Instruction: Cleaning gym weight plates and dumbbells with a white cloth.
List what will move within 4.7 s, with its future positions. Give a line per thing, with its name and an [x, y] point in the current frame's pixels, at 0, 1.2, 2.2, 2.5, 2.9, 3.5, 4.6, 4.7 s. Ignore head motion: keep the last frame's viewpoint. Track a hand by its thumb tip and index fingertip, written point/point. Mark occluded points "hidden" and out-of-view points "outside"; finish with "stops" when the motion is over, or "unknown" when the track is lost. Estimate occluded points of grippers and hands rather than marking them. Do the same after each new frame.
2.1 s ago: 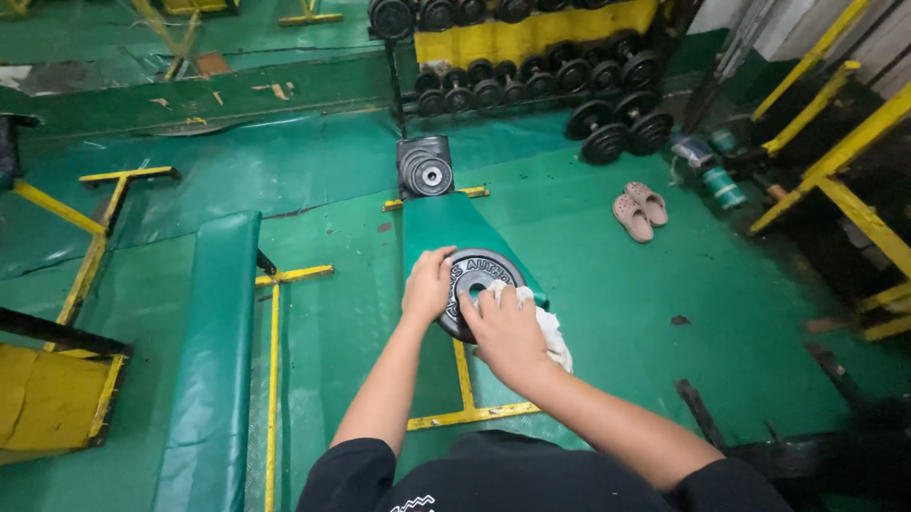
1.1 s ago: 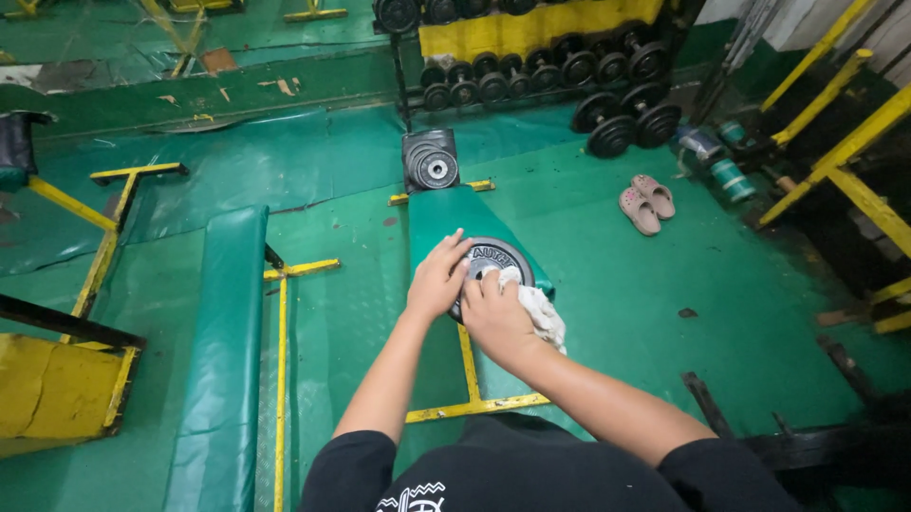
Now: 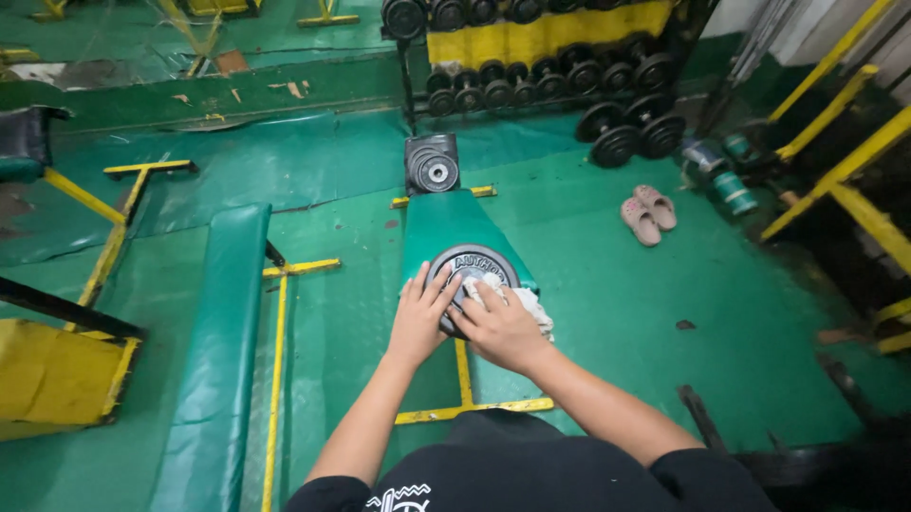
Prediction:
black weight plate: [473, 289] [477, 299] [475, 292] [468, 282] [464, 285] [491, 306] [465, 284] [458, 285]
white cloth: [522, 303] [554, 294] [562, 283] [551, 280] [548, 290] [528, 314] [481, 262] [473, 267]
left hand: [446, 324]/[460, 277] [478, 339]/[468, 287] [486, 332]/[480, 291] [471, 324]/[465, 274] [453, 315]/[456, 277] [470, 314]/[474, 286] [457, 245]/[443, 250] [452, 249]/[444, 249]
right hand: [471, 331]/[452, 305] [514, 330]/[496, 296] [511, 307]/[481, 277] [499, 301]/[481, 271] [494, 304]/[480, 280] [515, 335]/[503, 304] [469, 268]/[478, 237] [453, 294]/[457, 255]

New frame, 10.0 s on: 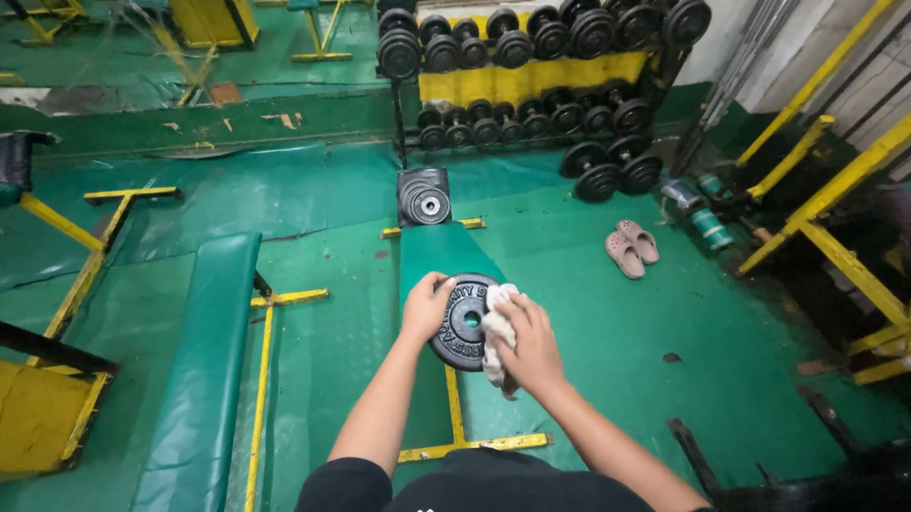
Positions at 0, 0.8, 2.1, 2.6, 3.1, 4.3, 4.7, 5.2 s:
black weight plate: [471, 321] [464, 321] [464, 326] [472, 318] [460, 336] [425, 446] [594, 510] outside
white cloth: [498, 336] [481, 306] [485, 318] [499, 321] [514, 333] [453, 326] [453, 326] hidden
left hand: [453, 280]/[447, 281] [453, 280]/[447, 281] [452, 277]/[447, 283] [465, 282]/[446, 286] [455, 309]/[438, 305] [424, 446]/[417, 425] outside/[584, 482] outside
right hand: [490, 337]/[497, 307] [475, 327]/[473, 305] [473, 317]/[469, 292] [497, 316]/[501, 285] [517, 313]/[532, 291] [483, 380]/[507, 356] outside/[609, 503] outside

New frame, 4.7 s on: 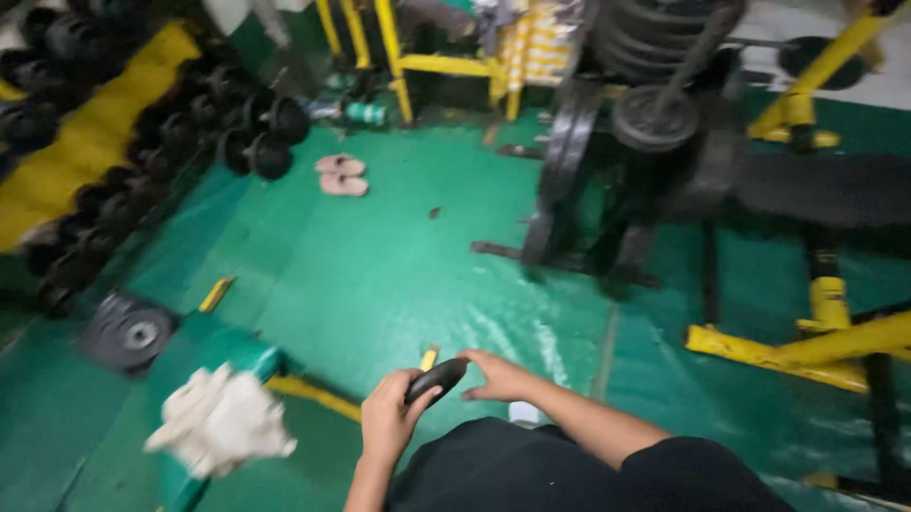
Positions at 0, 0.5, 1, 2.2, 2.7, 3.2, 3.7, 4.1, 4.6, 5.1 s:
black weight plate: [437, 383] [544, 293] [586, 242] [740, 5] [704, 35] [670, 98] [661, 114] [658, 114] [659, 116] [667, 104]
left hand: [436, 388]/[417, 376] [519, 272]/[513, 272] [558, 221]/[555, 205] outside [670, 20]/[659, 2] [635, 89]/[629, 74] [633, 103]/[626, 89] [629, 106]/[623, 92] [628, 108]/[619, 96] [590, 188]/[572, 169]
right hand: [466, 393]/[461, 354] [566, 305]/[561, 278] [610, 231]/[617, 216] outside [738, 9]/outside [698, 71]/[693, 60] [683, 95]/[680, 82] [680, 97]/[676, 85] [683, 98]/[678, 86] [660, 156]/[652, 147]

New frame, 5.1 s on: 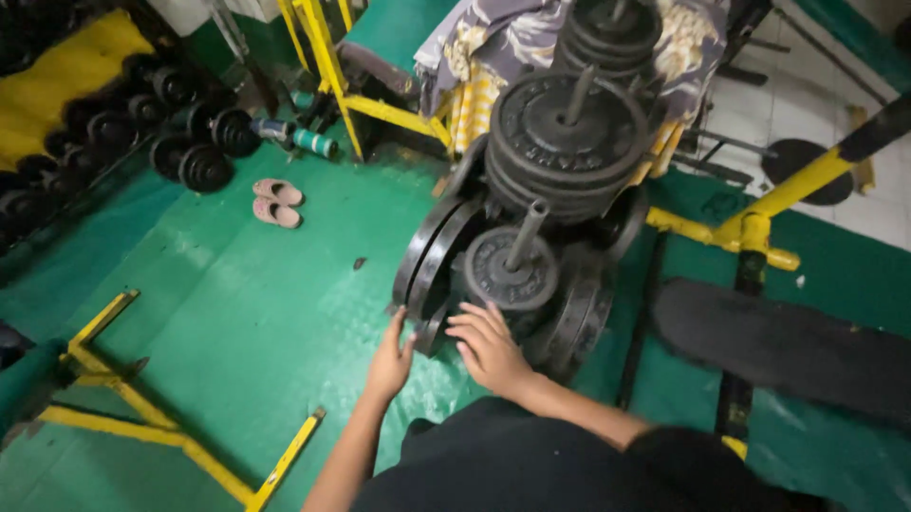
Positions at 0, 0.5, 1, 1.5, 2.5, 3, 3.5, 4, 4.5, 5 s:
left hand: [414, 336]/[402, 307] [301, 434]/[284, 408] outside outside [138, 451]/[134, 437] [144, 374]/[136, 365] [169, 280]/[164, 278] [121, 273]/[122, 276] [22, 335]/[23, 346] outside
right hand: [461, 341]/[454, 329] [333, 468]/[321, 456] outside outside [142, 441]/[139, 433] [124, 362]/[120, 356] [196, 242]/[196, 239] [126, 247]/[129, 246] [11, 276]/[17, 276] outside

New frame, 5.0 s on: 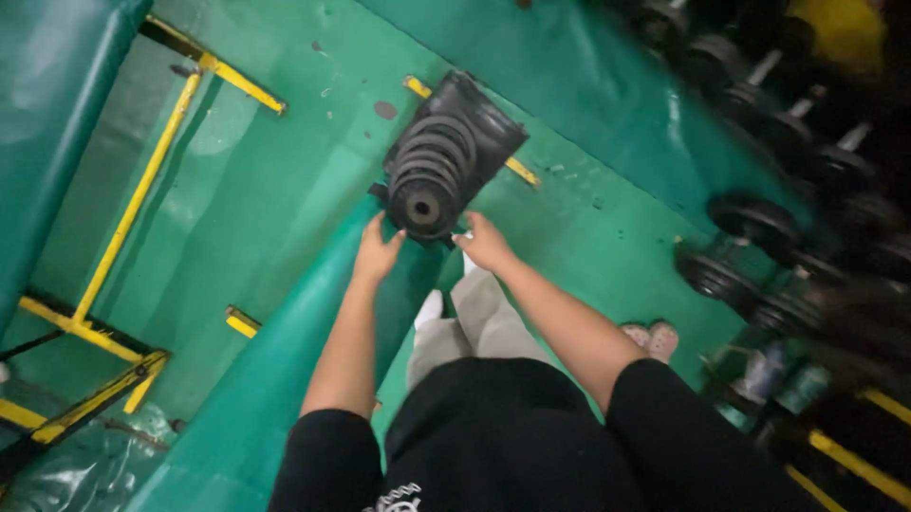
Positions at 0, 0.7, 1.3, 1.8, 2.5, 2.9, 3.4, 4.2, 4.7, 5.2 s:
small black weight plate: [421, 208] [416, 200] [426, 274] [430, 411] outside outside outside outside outside outside
left hand: [404, 231]/[381, 209] [417, 198]/[381, 173] [417, 250]/[403, 244] [430, 376]/[420, 355] outside outside outside outside outside outside
right hand: [453, 237]/[466, 212] [435, 216]/[448, 208] [438, 278]/[445, 265] [448, 424]/[456, 403] outside outside outside outside outside outside

